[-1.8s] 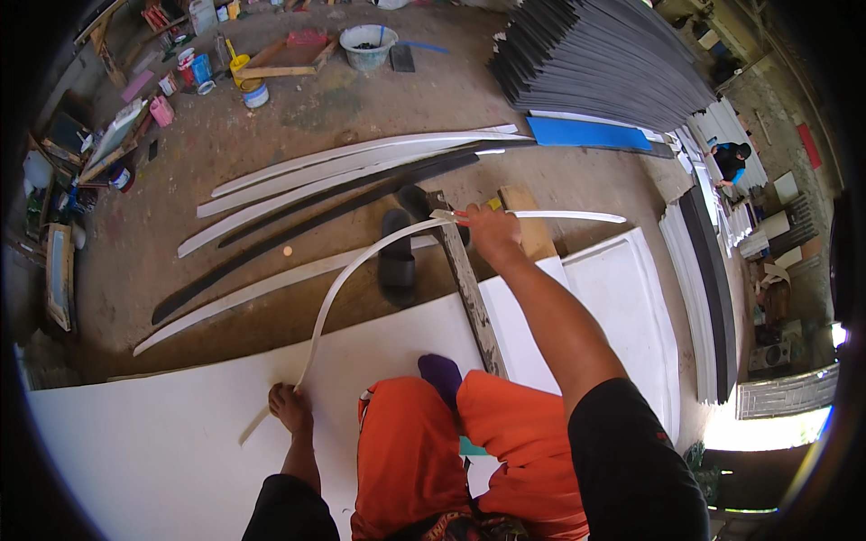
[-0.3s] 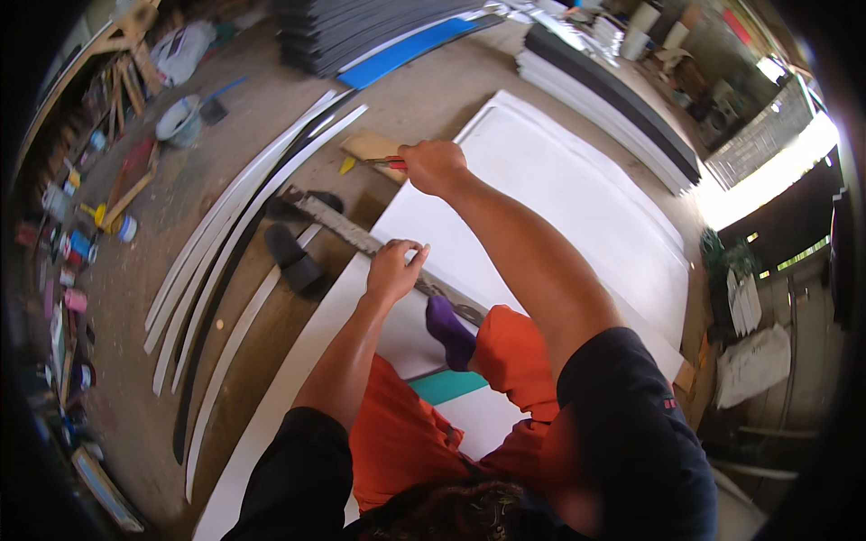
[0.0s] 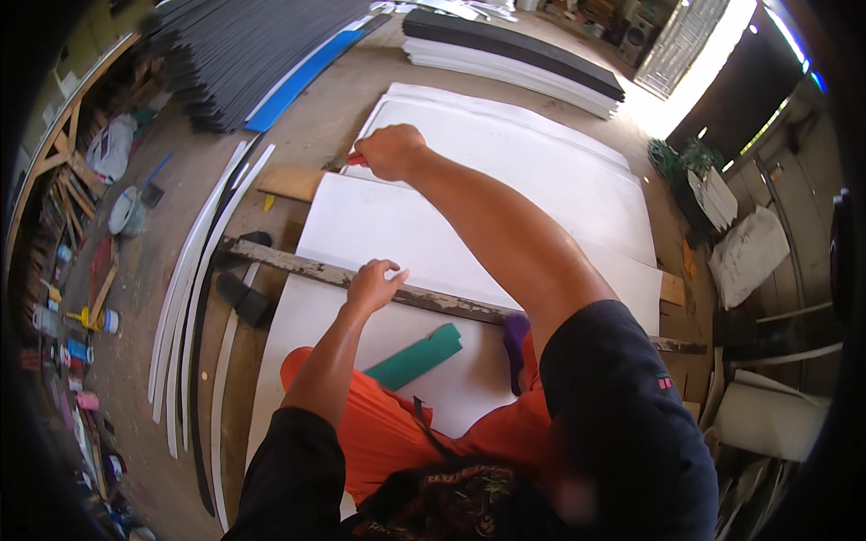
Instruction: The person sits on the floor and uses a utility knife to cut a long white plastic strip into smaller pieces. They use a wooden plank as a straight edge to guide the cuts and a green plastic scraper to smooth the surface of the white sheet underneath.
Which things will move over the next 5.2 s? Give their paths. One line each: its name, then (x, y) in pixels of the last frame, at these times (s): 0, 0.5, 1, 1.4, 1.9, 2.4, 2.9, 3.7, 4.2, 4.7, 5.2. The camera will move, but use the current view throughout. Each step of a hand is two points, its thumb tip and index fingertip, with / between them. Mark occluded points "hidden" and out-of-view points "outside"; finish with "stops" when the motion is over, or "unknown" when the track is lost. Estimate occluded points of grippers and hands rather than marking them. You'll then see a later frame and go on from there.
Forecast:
red utility knife: (352, 160) (492, 231) (535, 199) (536, 208) (520, 226) (532, 222) (525, 229) (527, 266) (522, 242) (512, 255) (514, 262)
green notched scraper: (414, 358) (428, 348) (519, 198) (514, 172) (500, 172) stops
large white foam sheet: (453, 277) (453, 277) (453, 277) (453, 277) (453, 277) (492, 305) (479, 320) (489, 335) (486, 332) (451, 316) (453, 316)
light wooden plank: (294, 183) (294, 183) (294, 183) (294, 183) (294, 183) (294, 183) (294, 183) (495, 243) (495, 239) (465, 230) (468, 233)
left hand: (407, 276)/(395, 273) (437, 355)/(421, 327) (498, 214)/(485, 189) (490, 247)/(480, 222) (490, 248)/(480, 227) (504, 247)/(483, 233) (507, 297)/(509, 288) (506, 311)/(513, 299) stops
right hand: (378, 163)/(370, 157) (506, 238)/(504, 236) (521, 204)/(523, 210) (529, 194)/(527, 203) (524, 229)/(525, 234) (538, 228)/(534, 229) (533, 236)/(531, 225) (533, 274)/(532, 261) (531, 254)/(531, 232) (523, 277)/(516, 228) (526, 283)/(517, 235)

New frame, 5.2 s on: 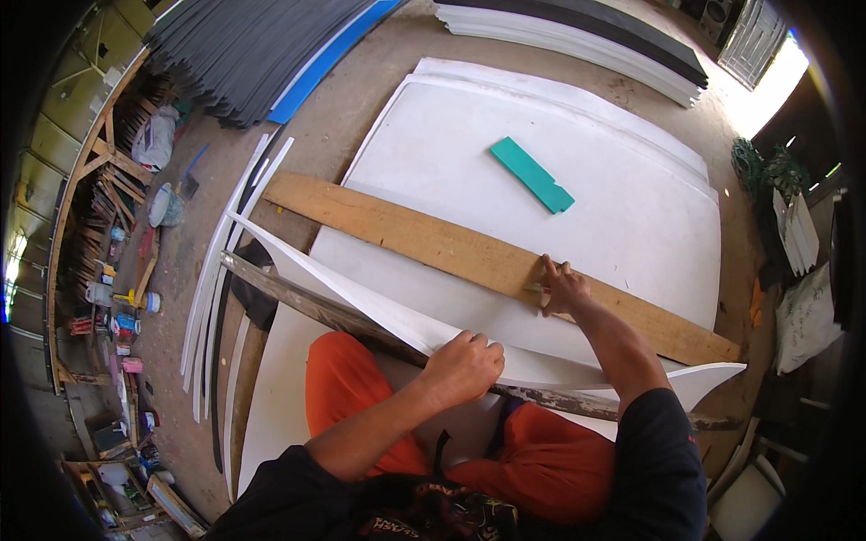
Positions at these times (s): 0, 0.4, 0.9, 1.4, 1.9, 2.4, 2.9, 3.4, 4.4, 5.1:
red utility knife: (539, 289) (540, 301) (540, 307) (542, 317) (539, 328) (531, 315) (517, 325) (556, 280) (605, 310) (643, 356)
large white foam sheet: (453, 345) (452, 349) (454, 350) (455, 350) (457, 352) (452, 354) (449, 349) (496, 354) (534, 325) (567, 341)
light wooden plank: (476, 257) (479, 268) (477, 275) (477, 282) (475, 297) (471, 297) (467, 299) (715, 393) stops
left hand: (483, 373)/(487, 364) (483, 375)/(487, 366) (483, 374)/(483, 369) (478, 378)/(484, 368) (475, 382)/(485, 369) (474, 383)/(484, 371) (475, 381)/(481, 372) (491, 361)/(488, 340) (504, 316)/(494, 272) (489, 325)/(488, 281)
right hand: (547, 318)/(548, 256) (546, 331)/(550, 268) (549, 338)/(551, 275) (551, 347)/(553, 284) (546, 357)/(547, 294) (530, 348)/(536, 289) (527, 349)/(528, 303) (549, 299)/(563, 288) (601, 316)/(618, 296) (639, 358)/(663, 354)

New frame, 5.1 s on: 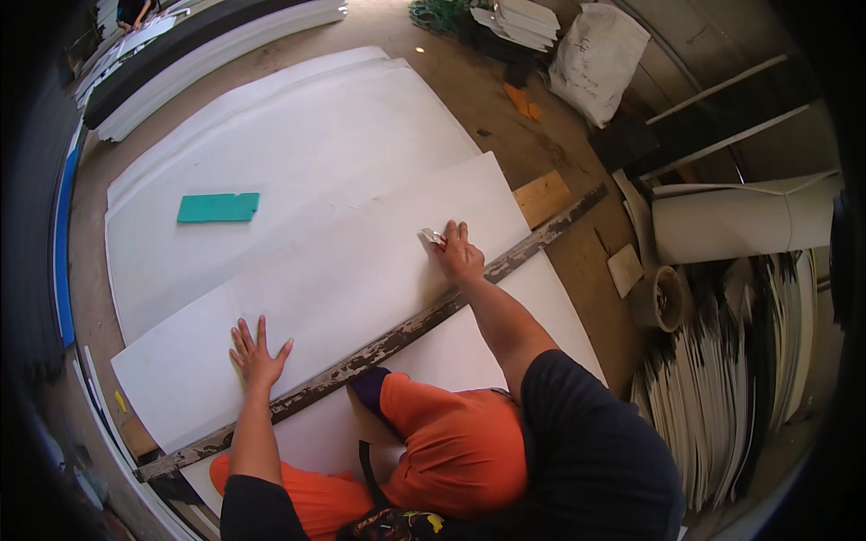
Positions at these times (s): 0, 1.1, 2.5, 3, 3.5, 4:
red utility knife: (436, 239) (368, 235) (271, 238) (474, 147) (502, 189) (499, 198)
large white foam sheet: (352, 298) (317, 308) (262, 341) (360, 294) (379, 269) (385, 280)
left hand: (292, 346)/(260, 317) (284, 335)/(258, 314) (320, 328)/(285, 313) (338, 334)/(301, 325) (348, 276)/(320, 253) unknown
right hand: (433, 245)/(452, 219) (370, 243)/(369, 217) (276, 242)/(283, 231) (464, 152)/(477, 155) (497, 189)/(501, 193) (493, 198)/(500, 205)

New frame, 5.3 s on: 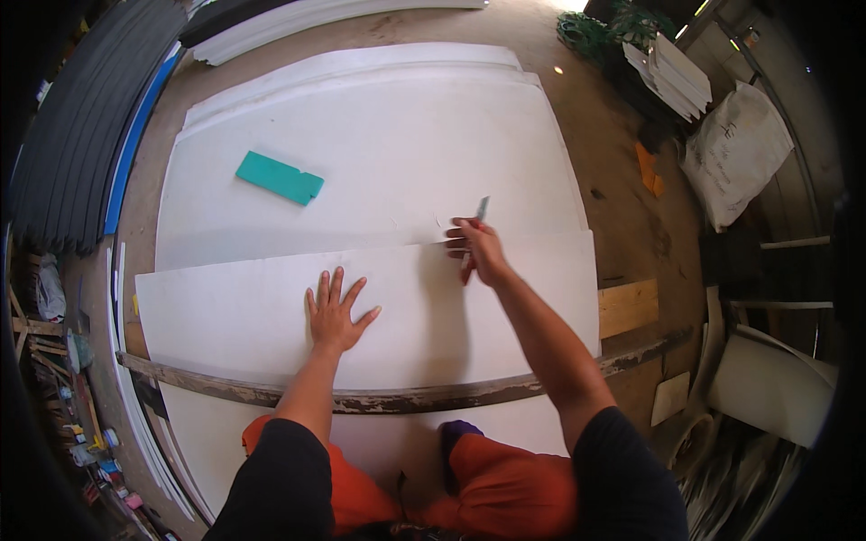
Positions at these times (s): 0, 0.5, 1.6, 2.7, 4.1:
red utility knife: (475, 237) (386, 204) (501, 167) (557, 270) (554, 266)
green notched scraper: (279, 179) (279, 179) (475, 258) (580, 293) (577, 289)
left hand: (375, 313)/(361, 280) (386, 325)/(373, 295) (403, 271)/(377, 242) (487, 362)/(491, 321) unknown
right hand: (461, 221)/(452, 221) (377, 212)/(390, 200) (465, 179)/(499, 148) (547, 282)/(574, 256) (547, 278)/(570, 254)

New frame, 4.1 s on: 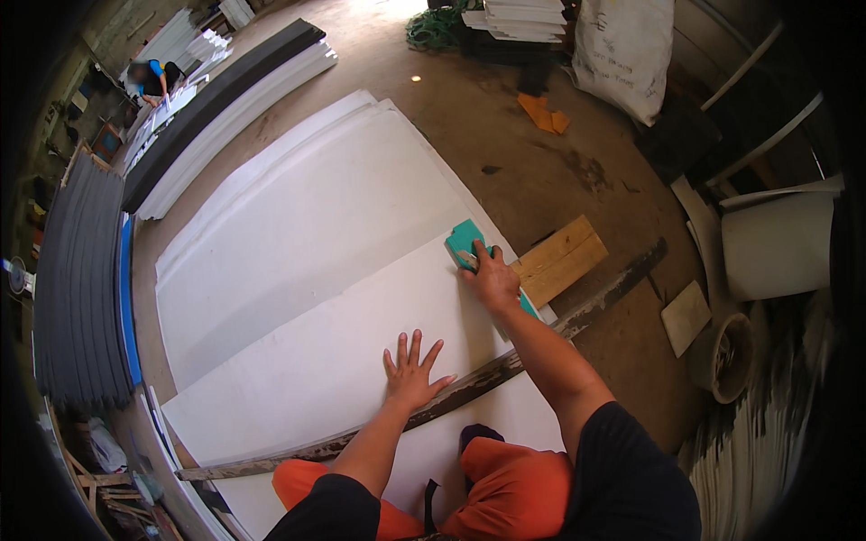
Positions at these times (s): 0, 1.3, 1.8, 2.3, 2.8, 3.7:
red utility knife: (468, 260) (469, 257) (470, 254) (541, 331) stops
right hand: (466, 274)/(479, 240) (465, 269)/(478, 239) (463, 266)/(473, 241) (544, 311)/(552, 313) (540, 317)/(549, 312) (542, 320)/(550, 314)

